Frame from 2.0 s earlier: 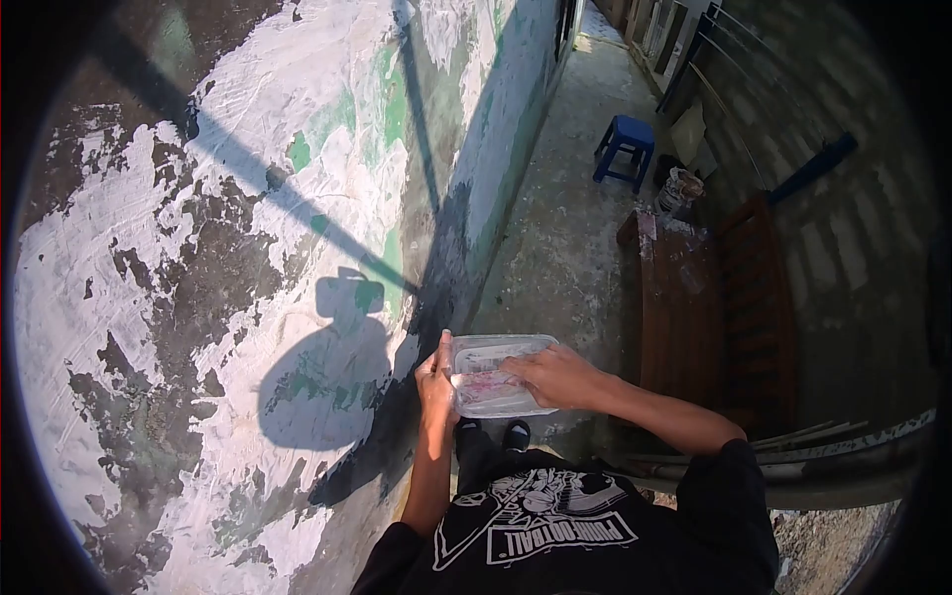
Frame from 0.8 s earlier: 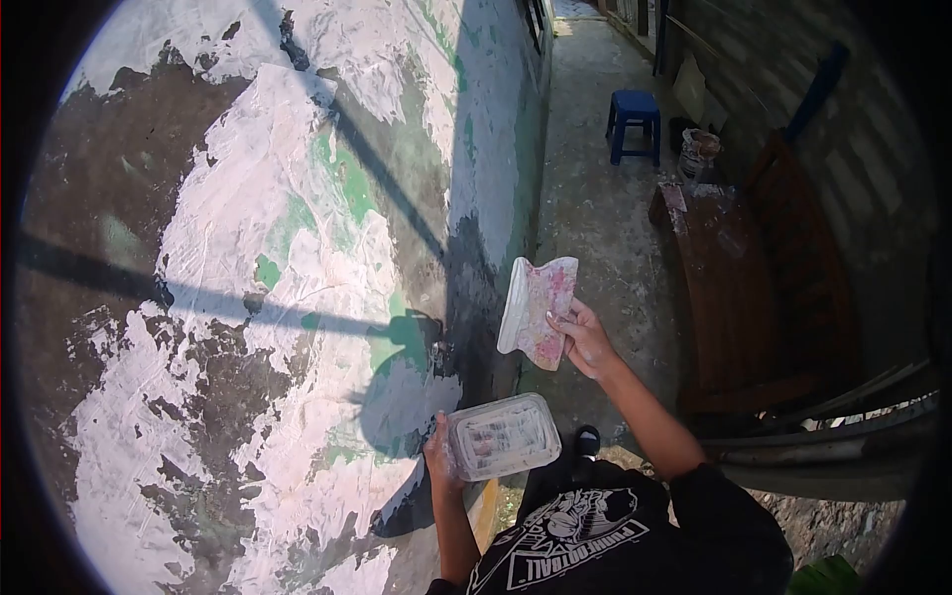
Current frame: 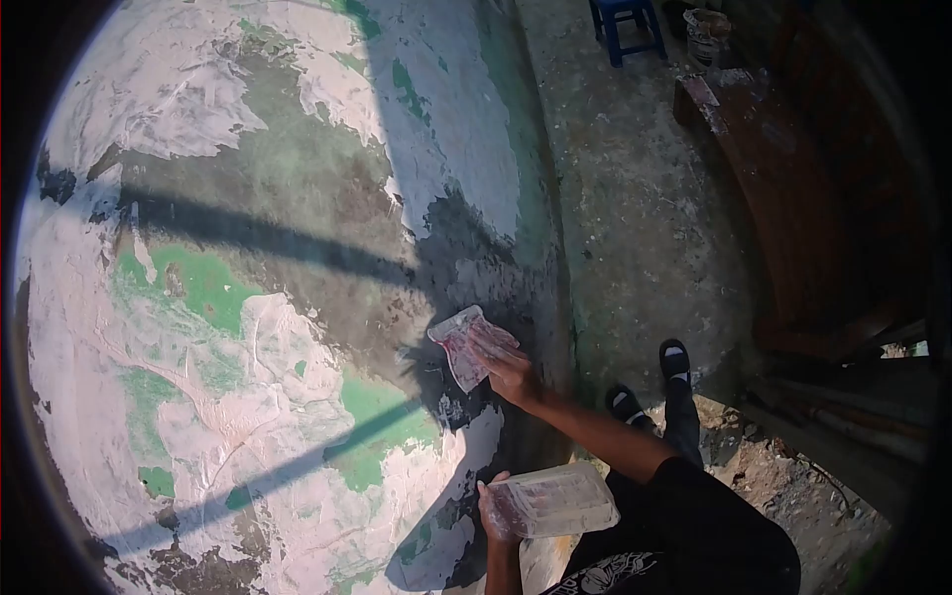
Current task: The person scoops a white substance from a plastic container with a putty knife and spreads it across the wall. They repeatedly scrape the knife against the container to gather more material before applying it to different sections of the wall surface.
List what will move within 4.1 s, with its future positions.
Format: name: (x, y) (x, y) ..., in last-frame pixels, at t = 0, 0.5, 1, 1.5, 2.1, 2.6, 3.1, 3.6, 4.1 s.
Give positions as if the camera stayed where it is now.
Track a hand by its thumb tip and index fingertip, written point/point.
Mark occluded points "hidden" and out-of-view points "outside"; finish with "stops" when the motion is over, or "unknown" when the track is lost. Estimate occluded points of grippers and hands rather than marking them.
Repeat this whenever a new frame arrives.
clear plastic container: (553, 501) (556, 499) (562, 490) (569, 495) (566, 452) (539, 400) (514, 397) (541, 418) (571, 432)
pink-stained flat putty knife: (472, 347) (464, 363) (465, 352) (458, 346) (539, 316) (594, 410) (631, 396) (535, 445) (543, 468)
left hand: (472, 485)/(504, 472) (479, 480)/(511, 472) (490, 467)/(520, 462) (496, 473)/(523, 467) (494, 448)/(522, 439) (470, 441)/(498, 415) (454, 446)/(479, 419) (465, 424)/(496, 418) (493, 419)/(522, 418)
right hand: (491, 358)/(470, 344) (490, 376)/(467, 363) (485, 365)/(461, 354) (479, 364)/(456, 351) (551, 338)/(548, 317) (604, 408)/(609, 395) (638, 395)/(641, 386) (576, 429)/(552, 419) (582, 453)/(558, 447)

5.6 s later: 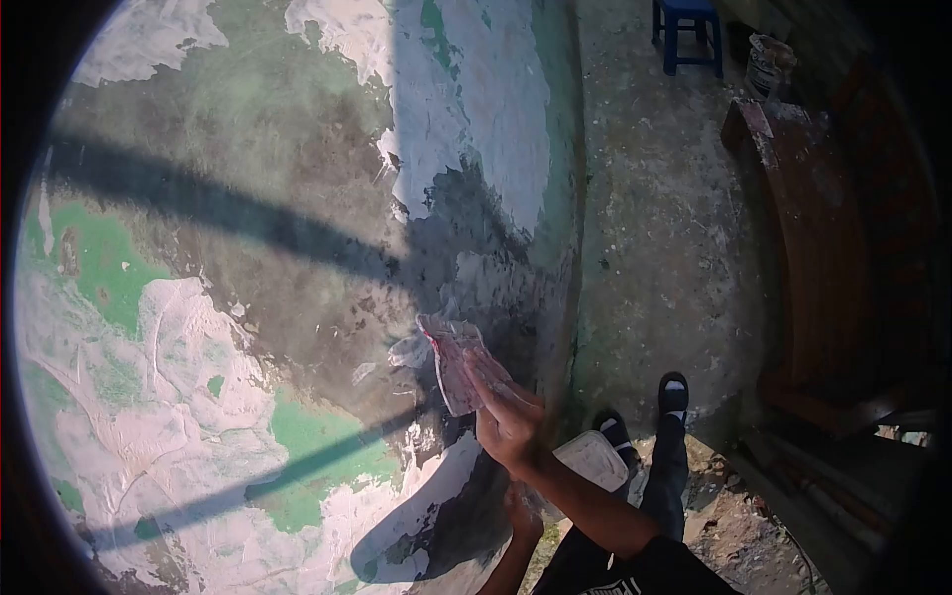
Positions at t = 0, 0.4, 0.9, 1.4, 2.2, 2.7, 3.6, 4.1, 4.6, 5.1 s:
clear plastic container: (585, 469) (580, 468) (575, 464) (580, 463) (584, 466) (586, 467) (545, 519) (497, 571) (524, 554) (454, 537)
pink-stained flat putty knife: (458, 364) (436, 375) (448, 371) (458, 379) (458, 316) (456, 377) (511, 533) (471, 585) (487, 576) (525, 528)
left hand: (511, 482)/(526, 481) (513, 480)/(526, 480) (512, 470)/(528, 470) (517, 468)/(534, 467) (528, 464)/(549, 461) (517, 472)/(537, 470) (446, 484)/(485, 486) (371, 531)/(430, 513) (395, 505)/(452, 510) (352, 519)/(402, 505)
right hand: (486, 391)/(470, 360) (457, 400)/(437, 383) (464, 395)/(441, 382) (473, 400)/(450, 386) (484, 350)/(462, 323) (482, 404)/(458, 379) (548, 548)/(510, 520) (527, 591)/(477, 573) (538, 586)/(482, 550) (583, 558)/(555, 502)

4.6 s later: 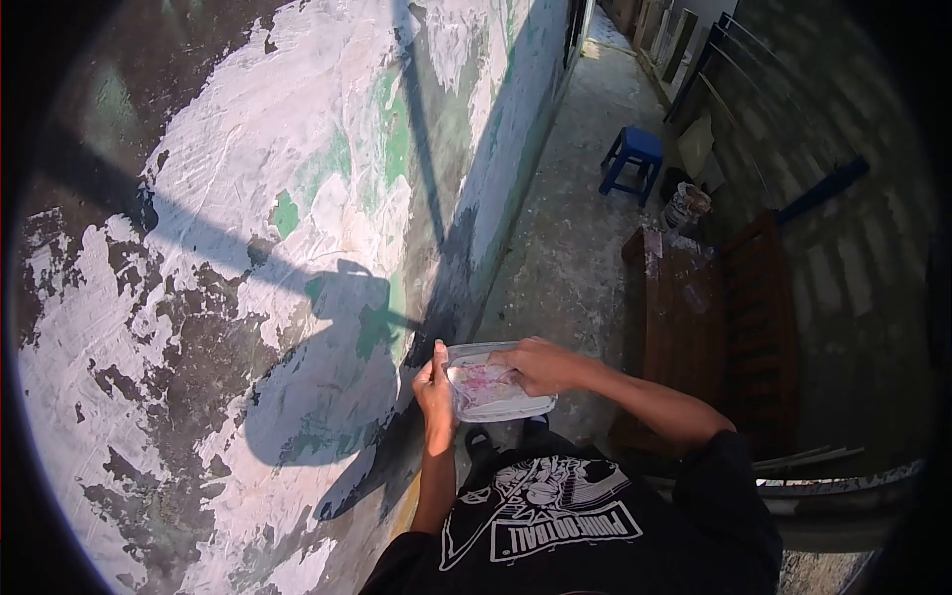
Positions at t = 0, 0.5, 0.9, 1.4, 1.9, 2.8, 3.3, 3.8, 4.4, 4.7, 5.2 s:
clear plastic container: (500, 382) (477, 353) (478, 353) (487, 365) (473, 396) (464, 459) stops
pink-stained flat putty knife: (488, 382) (519, 337) (503, 348) (490, 373) (504, 323) (443, 332) (447, 327) (445, 317) (422, 345) (445, 337) (439, 356)
left hand: (438, 344)/(458, 361) (418, 343)/(439, 346) (425, 344)/(439, 338) (434, 348)/(448, 350) (422, 374)/(430, 396) (422, 422)/(434, 431) (420, 424)/(430, 433) (421, 423)/(434, 431) (420, 426)/(432, 435) stops
right hand: (517, 381)/(489, 363) (545, 345)/(533, 324) (531, 358)/(516, 337) (511, 372)/(492, 356) (516, 319)/(506, 305) (443, 353)/(440, 334) (446, 349)/(447, 329) (448, 340)/(446, 320) (426, 372)/(418, 355) (455, 363)/(447, 346) (454, 381)/(442, 370)

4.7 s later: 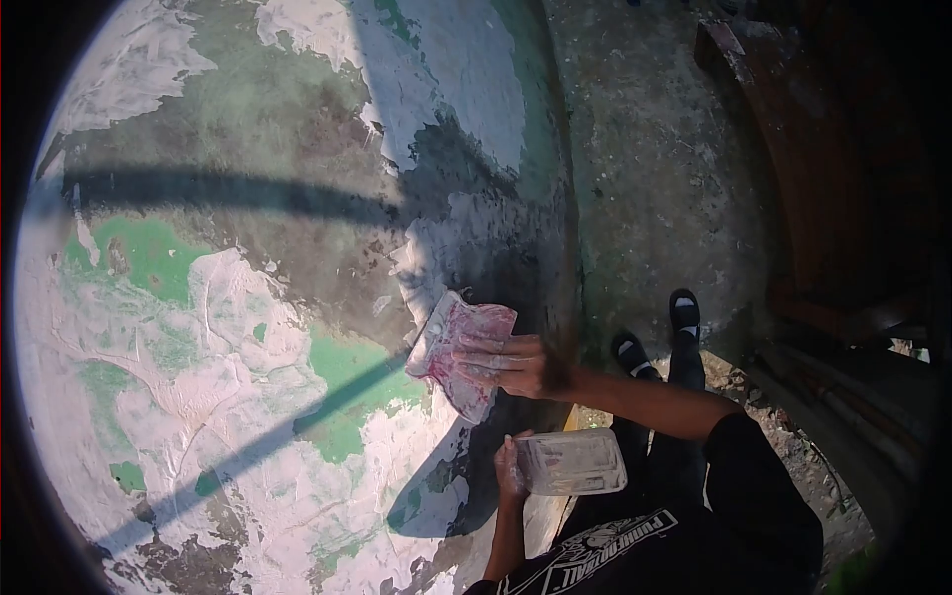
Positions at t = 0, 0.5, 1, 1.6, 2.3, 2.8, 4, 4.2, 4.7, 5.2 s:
clear plastic container: (570, 463) (570, 462) (568, 464) (560, 457) (560, 454) (569, 442) (553, 430) (547, 435) (528, 453) (501, 455)
pink-stained flat putty knife: (463, 353) (473, 372) (484, 357) (451, 340) (471, 340) (450, 367) (514, 399) (514, 422) (490, 465) (502, 438)
left hand: (505, 438)/(529, 434) (502, 440)/(526, 435) (500, 445)/(525, 438) (494, 444)/(519, 437) (499, 438)/(521, 434) (511, 435)/(514, 423) (473, 412)/(502, 410) (469, 409)/(498, 404) (436, 430)/(473, 427) (413, 438)/(456, 433)
right hand: (495, 378)/(465, 371) (508, 395)/(480, 395) (518, 379)/(495, 379) (462, 341)/(460, 330) (484, 360)/(489, 350) (463, 402)/(473, 399) (548, 403)/(541, 371) (558, 435)/(526, 419) (530, 462)/(498, 448) (555, 452)/(540, 450)

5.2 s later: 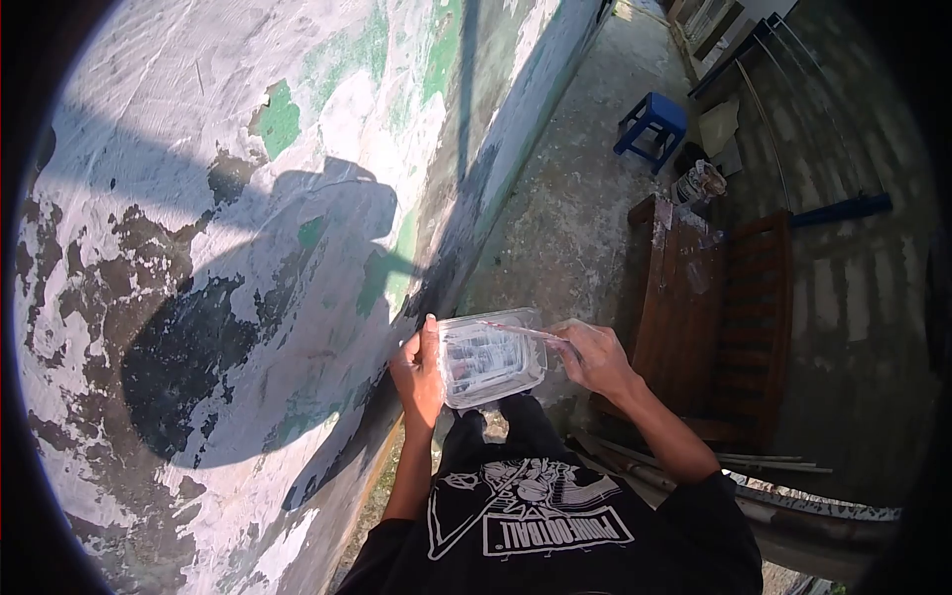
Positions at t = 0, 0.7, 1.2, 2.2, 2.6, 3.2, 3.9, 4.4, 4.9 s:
clear plastic container: (491, 357) (468, 338) (464, 337) (463, 395) (446, 394) (441, 378) (437, 377) (448, 382) (454, 391)
pink-stained flat putty knife: (522, 332) (551, 334) (533, 356) (500, 300) (468, 294) (484, 291) (397, 322) (413, 303) (414, 290)
left hand: (428, 323)/(445, 339) (397, 325)/(423, 324) (394, 335)/(419, 328) (418, 370)/(429, 374) (403, 371)/(414, 379) (398, 353)/(409, 352) (415, 379)/(402, 367) (421, 381)/(411, 372) (416, 387)/(410, 379)
right hand: (556, 345)/(553, 338) (561, 352)/(562, 335) (536, 376)/(544, 362) (511, 322)/(514, 312) (474, 321)/(478, 310) (482, 308)/(480, 300) (402, 354)/(411, 323) (409, 338)/(423, 304) (409, 332)/(420, 303)

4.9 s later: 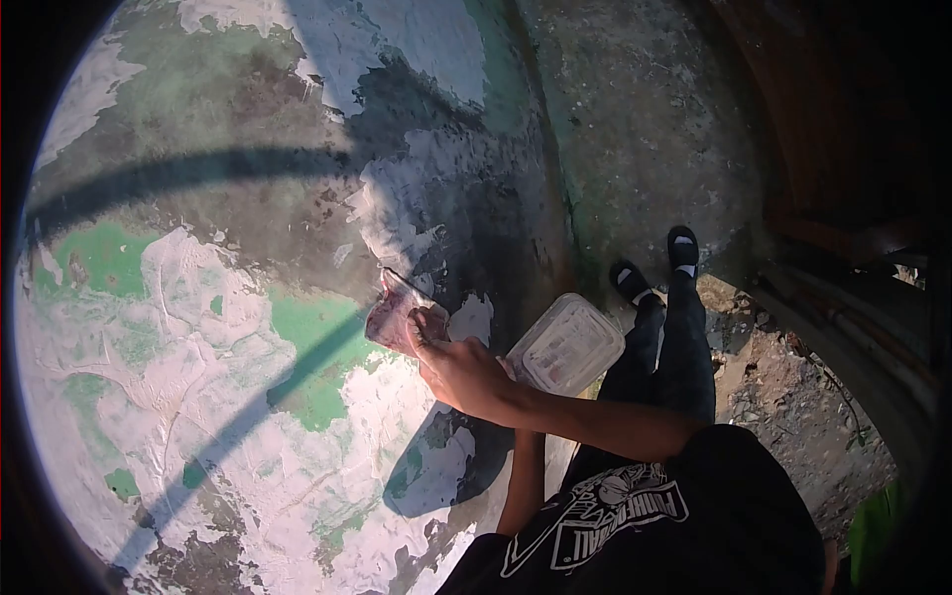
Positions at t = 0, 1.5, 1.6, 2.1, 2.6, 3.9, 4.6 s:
pink-stained flat putty knife: (403, 315) (436, 321) (443, 291) (429, 268) (412, 269) (446, 263) (622, 304)
left hand: (512, 373)/(508, 361) (501, 374)/(519, 359) (497, 372)/(519, 356) (489, 363)/(514, 351) (499, 357)/(523, 349) (499, 364)/(525, 359) (462, 343)/(498, 336)
right hand: (430, 361)/(417, 326) (450, 337)/(460, 344) (452, 306)/(454, 303) (444, 285)/(445, 279) (420, 286)/(424, 286) (464, 274)/(461, 277) (650, 321)/(638, 303)

